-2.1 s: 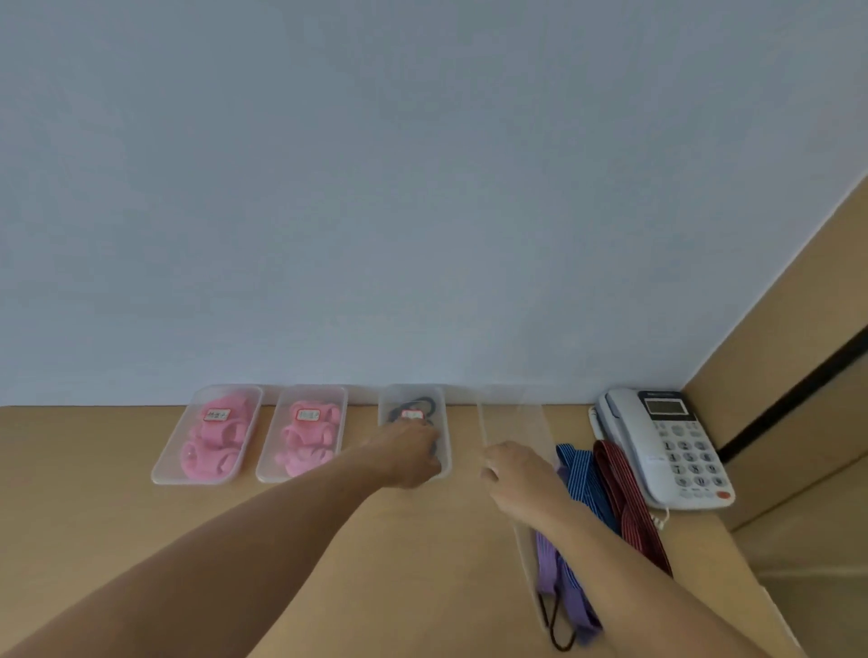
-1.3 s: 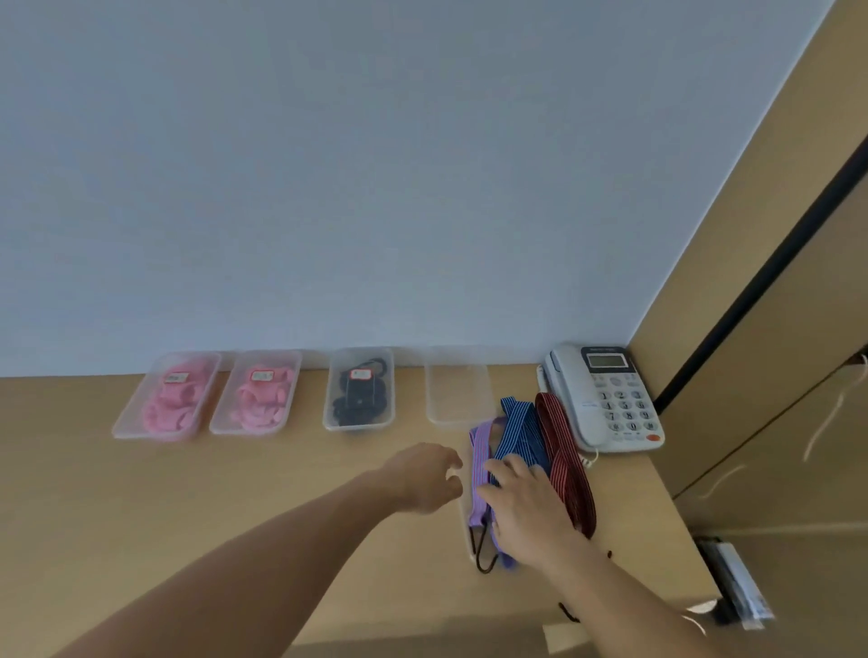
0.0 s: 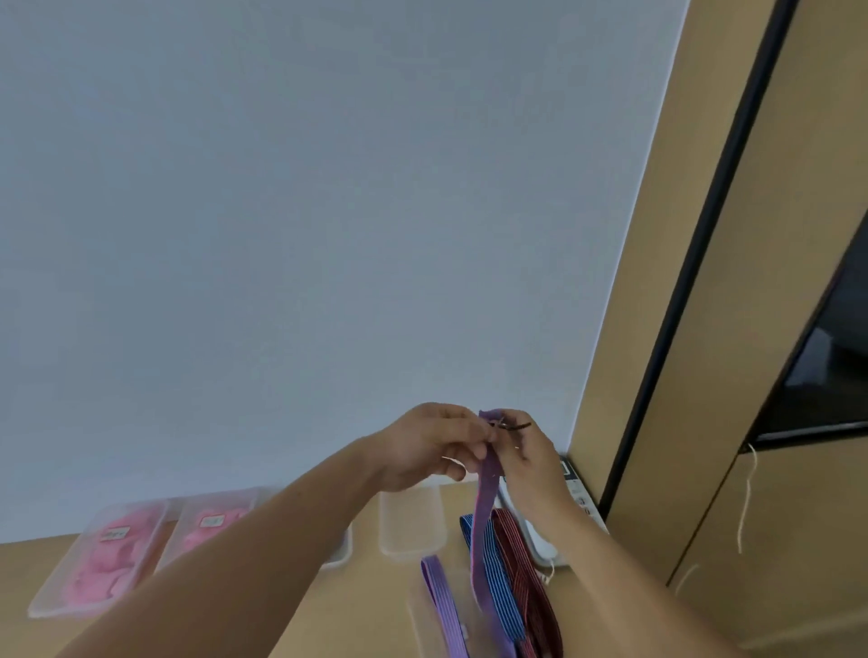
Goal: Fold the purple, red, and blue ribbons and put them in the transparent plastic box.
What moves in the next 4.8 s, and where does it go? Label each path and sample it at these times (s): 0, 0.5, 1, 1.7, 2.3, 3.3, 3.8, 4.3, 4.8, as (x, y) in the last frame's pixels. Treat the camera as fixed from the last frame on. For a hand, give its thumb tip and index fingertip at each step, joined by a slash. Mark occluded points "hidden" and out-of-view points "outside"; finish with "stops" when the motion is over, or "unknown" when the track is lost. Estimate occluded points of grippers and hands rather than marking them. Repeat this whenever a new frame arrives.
purple striped ribbon with hooks: (486, 495) (504, 468) (486, 453) (486, 454) (483, 447) (468, 447) (475, 464) stops
left hand: (491, 434)/(488, 446) (473, 400)/(460, 419) (461, 392)/(446, 412) (448, 396)/(459, 407) (444, 404)/(454, 388) (445, 399)/(458, 394) (416, 414)/(444, 369) (435, 402)/(447, 405) (415, 428)/(447, 398)
right hand: (492, 430)/(483, 419) (489, 411)/(476, 424) (467, 414)/(471, 431) (466, 409)/(460, 441) (468, 393)/(453, 420) (459, 408)/(449, 444) (454, 397)/(439, 429) (450, 409)/(449, 446) (451, 405)/(438, 443)

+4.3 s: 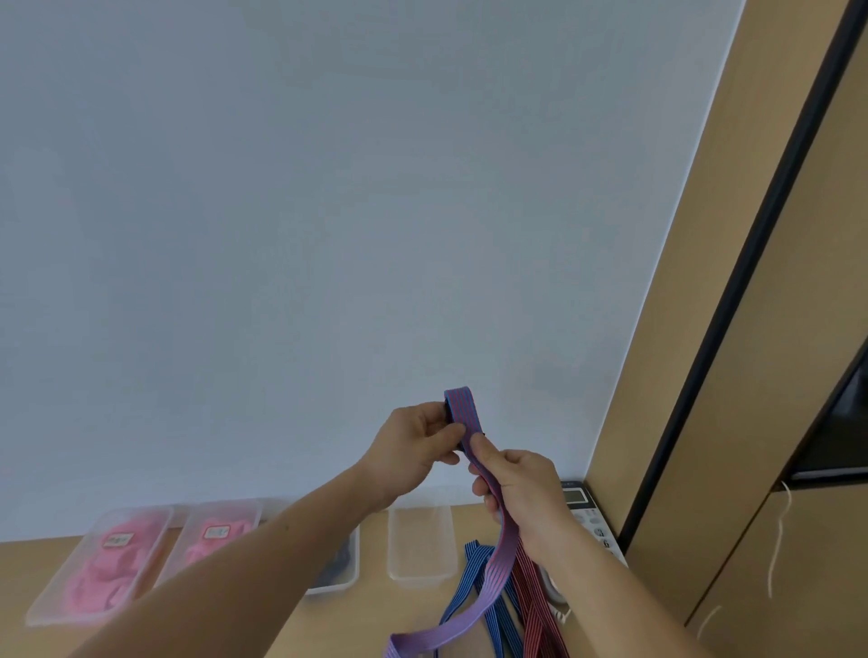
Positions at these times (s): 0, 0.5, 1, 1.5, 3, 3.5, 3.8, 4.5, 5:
purple striped ribbon with hooks: (494, 488) (491, 492) (484, 479) (485, 478) (473, 464) (476, 465) (486, 476) (475, 471) (483, 469)
left hand: (455, 426)/(468, 429) (433, 453)/(468, 422) (459, 429)/(460, 435) (440, 450)/(460, 437) (460, 417)/(473, 446) (465, 436)/(465, 432) (466, 454)/(482, 416) (468, 441)/(465, 438) (450, 471)/(463, 413)
right hand: (472, 434)/(469, 475) (473, 431)/(457, 470) (465, 434)/(457, 466) (477, 420)/(452, 469) (463, 431)/(451, 462) (476, 439)/(461, 476) (484, 424)/(454, 466) (477, 435)/(458, 485) (481, 431)/(461, 466)

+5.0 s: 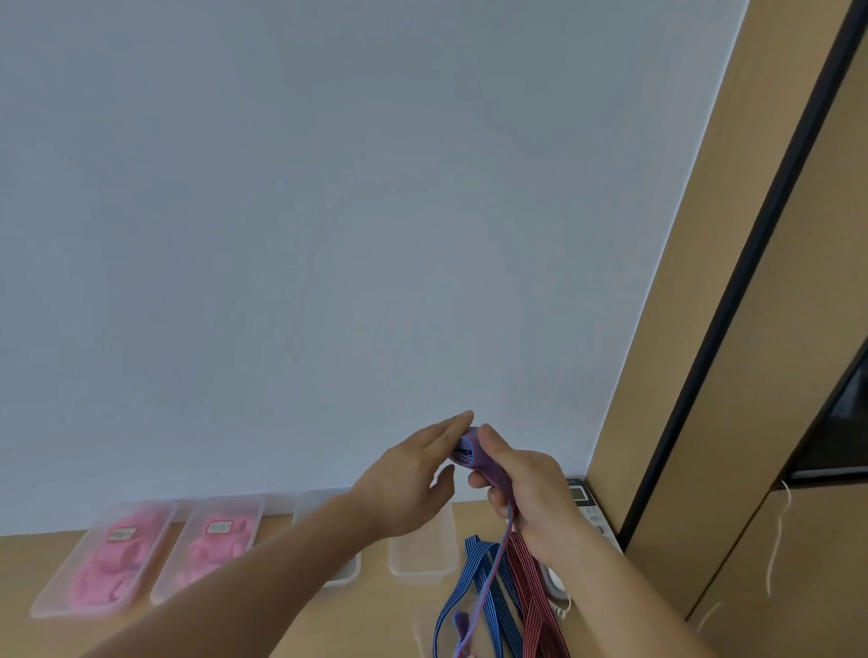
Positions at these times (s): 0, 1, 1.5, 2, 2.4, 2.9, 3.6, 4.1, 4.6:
purple striped ribbon with hooks: (486, 464) (484, 455) (464, 427) (478, 450) (473, 461) (487, 449) (471, 438) (482, 451) (459, 445)
left hand: (453, 466)/(466, 409) (499, 473)/(491, 415) (465, 421)/(468, 425) (449, 447)/(470, 410) (440, 448)/(470, 419) (448, 445)/(477, 397) (461, 444)/(462, 412) (445, 465)/(450, 391) (469, 436)/(471, 452)
right hand: (485, 426)/(464, 462) (483, 430)/(476, 464) (484, 426)/(465, 472) (491, 413)/(461, 466) (476, 434)/(462, 474) (498, 426)/(474, 465) (487, 436)/(461, 480) (498, 430)/(458, 454) (459, 453)/(458, 459)

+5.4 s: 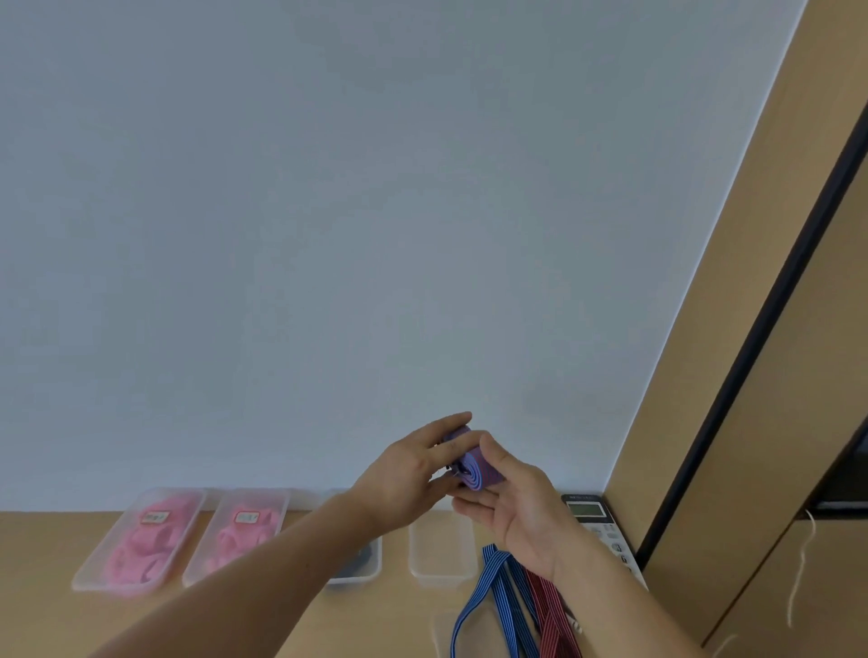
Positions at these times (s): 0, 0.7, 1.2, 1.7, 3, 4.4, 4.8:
purple striped ribbon with hooks: (475, 464) (447, 464) (445, 502) (451, 514) (453, 527) (445, 522) (443, 517)
left hand: (458, 472)/(484, 428) (436, 447)/(445, 441) (431, 489)/(438, 488) (426, 534)/(440, 506) (429, 542)/(444, 535) (438, 518)/(442, 507) (435, 520)/(440, 511)
right hand: (483, 439)/(452, 451) (432, 490)/(458, 451) (430, 513)/(454, 508) (437, 516)/(458, 512) (440, 545)/(466, 520) (452, 520)/(450, 545) (442, 521)/(452, 521)

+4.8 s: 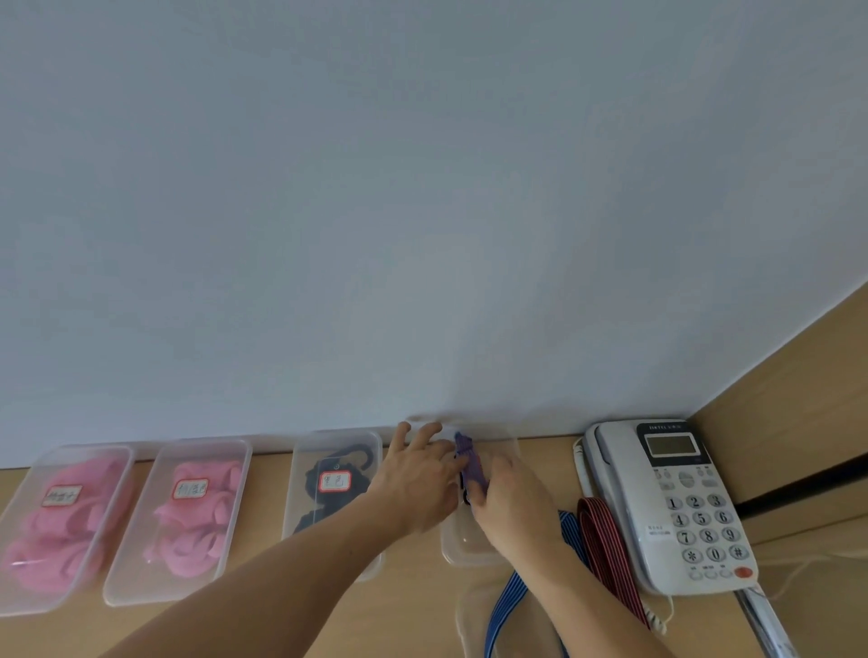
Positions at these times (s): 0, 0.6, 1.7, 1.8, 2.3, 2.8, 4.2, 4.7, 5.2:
purple striped ribbon with hooks: (469, 468) (467, 472) (468, 503) (467, 502) (456, 490) (457, 492) (466, 525) stops
red striped ribbon with hooks: (610, 554) (610, 554) (610, 554) (610, 554) (610, 554) (610, 554) (610, 554) (542, 533) (558, 543)
left hand: (458, 478)/(463, 454) (455, 473)/(460, 442) (452, 483)/(458, 469) (448, 475)/(462, 444) (451, 486)/(459, 429) (431, 478)/(453, 427) outside/(610, 629) outside outside/(648, 637)
right hand: (468, 476)/(481, 471) (450, 479)/(487, 456) (473, 494)/(456, 485) (470, 495)/(459, 482) (451, 480)/(448, 453) (473, 478)/(460, 452) outside outside outside

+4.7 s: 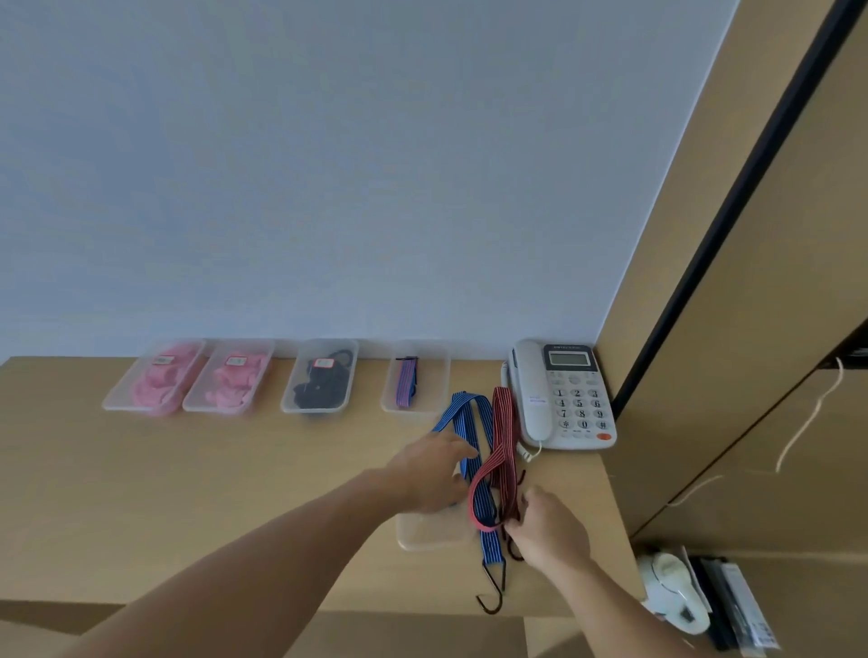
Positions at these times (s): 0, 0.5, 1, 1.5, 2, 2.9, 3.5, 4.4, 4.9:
red striped ribbon with hooks: (499, 464) (496, 460) (503, 413) (480, 392) (482, 383) (472, 375) (471, 369) (474, 363) (473, 360)
left hand: (463, 474)/(475, 445) (456, 447)/(477, 408) (464, 308)/(478, 316) (424, 279)/(427, 295) (398, 260)/(413, 274) (398, 287)/(432, 272) (413, 271)/(434, 278) (401, 278)/(429, 256) (403, 275)/(423, 281)
right hand: (508, 513)/(519, 505) (518, 453)/(521, 454) (494, 320)/(489, 302) (411, 301)/(415, 325) (422, 304)/(416, 321) (449, 255)/(401, 304) (417, 291)/(415, 329) (426, 272)/(413, 306) (422, 298)/(416, 341)

